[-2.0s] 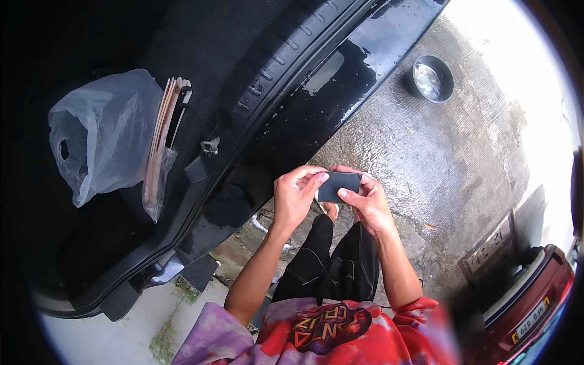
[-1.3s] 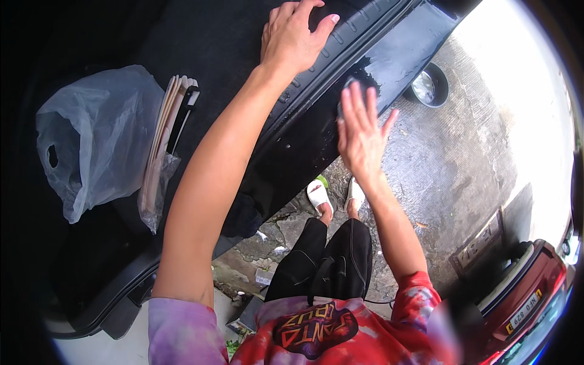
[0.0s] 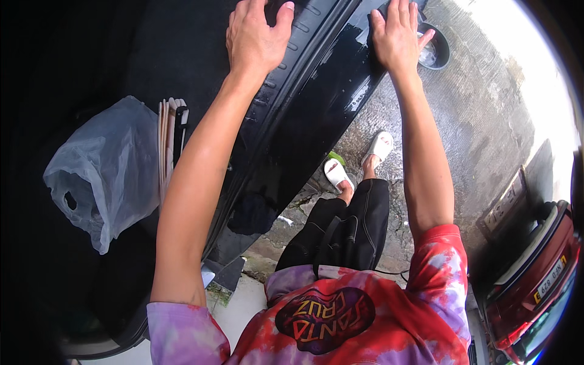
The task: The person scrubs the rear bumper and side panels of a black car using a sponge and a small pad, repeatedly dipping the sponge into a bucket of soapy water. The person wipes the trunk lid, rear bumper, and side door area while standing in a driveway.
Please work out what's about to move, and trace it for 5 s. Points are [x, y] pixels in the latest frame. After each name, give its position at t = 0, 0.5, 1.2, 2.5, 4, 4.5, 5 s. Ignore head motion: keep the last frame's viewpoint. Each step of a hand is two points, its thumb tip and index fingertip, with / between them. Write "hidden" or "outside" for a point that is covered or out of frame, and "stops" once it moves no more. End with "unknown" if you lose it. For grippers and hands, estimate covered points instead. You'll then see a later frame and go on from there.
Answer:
gray sandpaper sheet with yellow backing: [398, 16] [376, 32] outside [342, 73] [369, 36] outside [343, 51]
left hand: [287, 5]/outside [276, 13]/[266, 2] [267, 24]/[258, 11] [265, 18]/[259, 10] [269, 15]/[259, 7] [262, 23]/[255, 13] [262, 22]/[256, 12]
right hand: [371, 18]/outside [340, 41]/[376, 18] [335, 15]/outside [298, 101]/[326, 61] [330, 55]/[359, 23] [370, 1]/outside [306, 82]/[327, 42]

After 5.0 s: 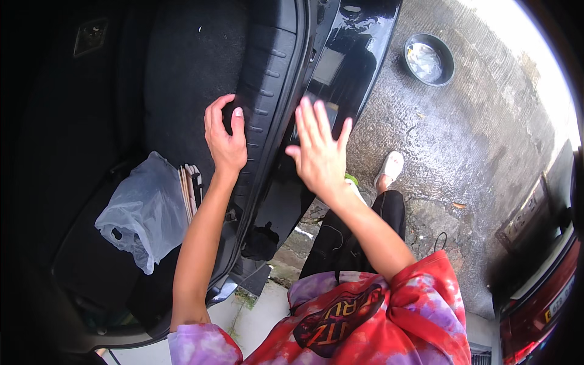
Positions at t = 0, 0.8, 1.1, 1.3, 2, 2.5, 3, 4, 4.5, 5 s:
gray sandpaper sheet with yellow backing: [318, 115] [301, 146] [337, 104] [289, 193] [360, 87] [325, 130] [301, 161] [305, 152] [302, 184] [286, 171]
left hand: [237, 109]/[232, 97] [242, 95]/[236, 85] [242, 92]/[234, 81] [248, 94]/[241, 83] [363, 58]/[386, 42] [336, 17]/[366, 11] [308, 18]/[334, 5] [355, 103]/[374, 69] [341, 138]/[347, 97] [297, 52]/[311, 31]
right hand: [286, 151]/[300, 110] [271, 169]/[289, 139] [303, 120]/[320, 87] [265, 218]/[274, 189] [314, 106]/[349, 74] [288, 167]/[309, 125] [276, 189]/[290, 149] [272, 184]/[289, 150] [275, 213]/[289, 180] [266, 204]/[277, 166]

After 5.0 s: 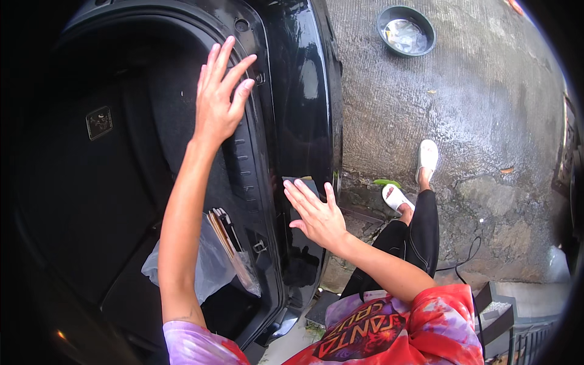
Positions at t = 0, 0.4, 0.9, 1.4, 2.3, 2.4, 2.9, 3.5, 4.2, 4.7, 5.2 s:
gray sandpaper sheet with yellow backing: [300, 190] [304, 165] [300, 74] [306, 56] [327, 109] [327, 152] [335, 38] [328, 108] [342, 99] [344, 157] [337, 182]
left hand: [250, 80]/[253, 57] [250, 82]/[249, 61] [251, 84]/[249, 66] [254, 77]/[251, 58] [266, 71]/[254, 48] [256, 75]/[245, 54] [260, 85]/[244, 62] [262, 97]/[234, 72] [259, 92]/[236, 68] [256, 89]/[241, 64] [256, 75]/[244, 55]
right hand: [290, 227]/[288, 187] [294, 202]/[286, 157] [281, 124]/[284, 74] [285, 114]/[289, 62] [291, 149]/[321, 111] [298, 167]/[333, 128] [308, 77]/[335, 42] [301, 141]/[319, 90] [329, 121]/[337, 86] [339, 169]/[345, 141] [321, 210]/[340, 172]

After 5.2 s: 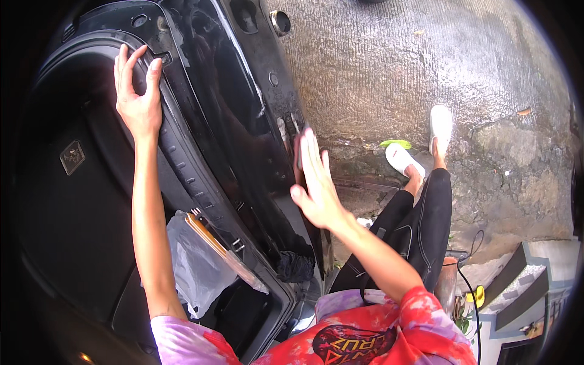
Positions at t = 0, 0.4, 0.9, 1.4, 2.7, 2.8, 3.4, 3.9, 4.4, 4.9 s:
gray sandpaper sheet with yellow backing: [302, 151] [286, 112] [257, 72] [259, 86] [263, 168] [283, 208] [234, 101] [437, 68] [425, 33] [473, 42]
dark wash cloth: [295, 266] [295, 266] [295, 266] [295, 266] [295, 266] [295, 266] [295, 266] [295, 266] [295, 261] outside
left hand: [160, 59]/[145, 47] [161, 52]/[148, 40] [165, 44]/[152, 31] [166, 47]/[148, 40] [164, 45]/[149, 40] [170, 41]/[155, 35] [167, 43]/[153, 36] [311, 185]/[270, 166] [292, 248]/[288, 264] outside
right hand: [287, 191]/[306, 137] [269, 181]/[290, 115] [237, 140]/[261, 72] [242, 155]/[238, 98] [263, 206]/[248, 166] [282, 235]/[264, 200] [263, 120]/[242, 102] [457, 66]/[441, 43] [435, 42]/[427, 22] [483, 49]/[479, 34]

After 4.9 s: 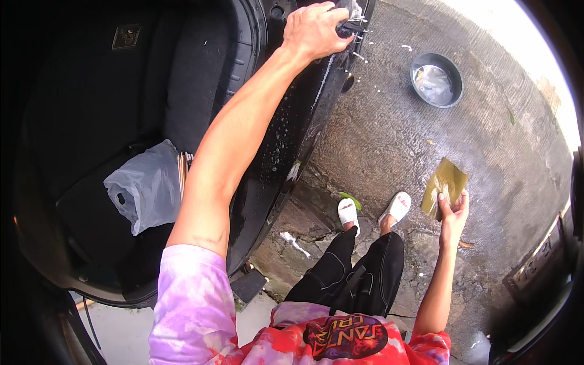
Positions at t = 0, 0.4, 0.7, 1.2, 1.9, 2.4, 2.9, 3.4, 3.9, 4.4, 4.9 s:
gray sandpaper sheet with yellow backing: [444, 187] [474, 210] [492, 178] [486, 123] [447, 92] [458, 73] [422, 17] [471, 122] [448, 198] [465, 210] [410, 101]
dark wash cloth: [345, 27] [285, 180] [377, 168] [441, 105] [433, 99] [476, 73] outside [247, 218] [298, 137] [259, 201] [204, 122]
left hand: [351, 36]/[341, 22] [290, 176]/[280, 177] [387, 167]/[378, 158] [448, 100]/[437, 91] [430, 100]/[428, 91] [472, 73]/[462, 62] outside [250, 221]/[234, 214] [304, 137]/[292, 139] [260, 194]/[254, 200] [211, 112]/[199, 119]
right hand: [446, 195]/[454, 185] [481, 212]/[486, 207] [504, 175]/[502, 171] [487, 125]/[487, 118] [448, 94]/[446, 90] [463, 78]/[460, 77] [426, 16]/[433, 18] [472, 123]/[477, 118] [450, 197]/[452, 184] [465, 211]/[470, 208] [415, 100]/[408, 88]

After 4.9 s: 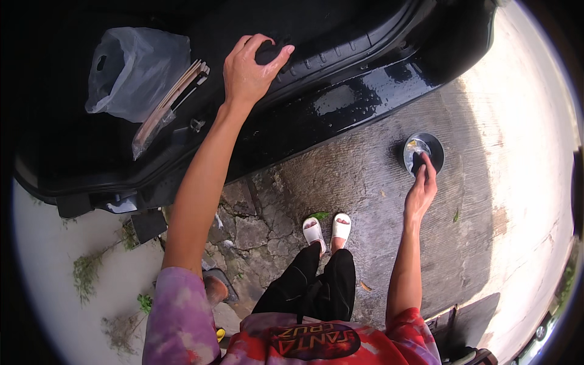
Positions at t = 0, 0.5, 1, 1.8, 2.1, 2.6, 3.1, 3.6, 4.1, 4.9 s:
gray sandpaper sheet with yellow backing: [419, 164] [258, 152] [248, 153] [207, 169] [267, 150] [210, 172] [183, 182] [212, 179] [227, 176] [226, 178]
dark wash cloth: [268, 53] [232, 77] [194, 110] [202, 102] [179, 120] [151, 146] [151, 152] [160, 192] [168, 188] [176, 193]
left hand: [290, 53]/[269, 47] [244, 80]/[232, 69] [205, 114]/[196, 101] [207, 100]/[199, 87] [206, 102]/[197, 88] [155, 147]/[149, 136] [157, 161]/[148, 151] [166, 194]/[160, 190] [172, 192]/[167, 186] [181, 201]/[172, 192]
right hand: [424, 167]/[424, 156] [242, 172]/[259, 136] [226, 168]/[247, 139] [194, 187]/[206, 157] [233, 159]/[258, 134] [191, 178]/[209, 161] [174, 186]/[188, 171] [201, 180]/[216, 164] [218, 182]/[229, 162] [218, 184]/[227, 163]

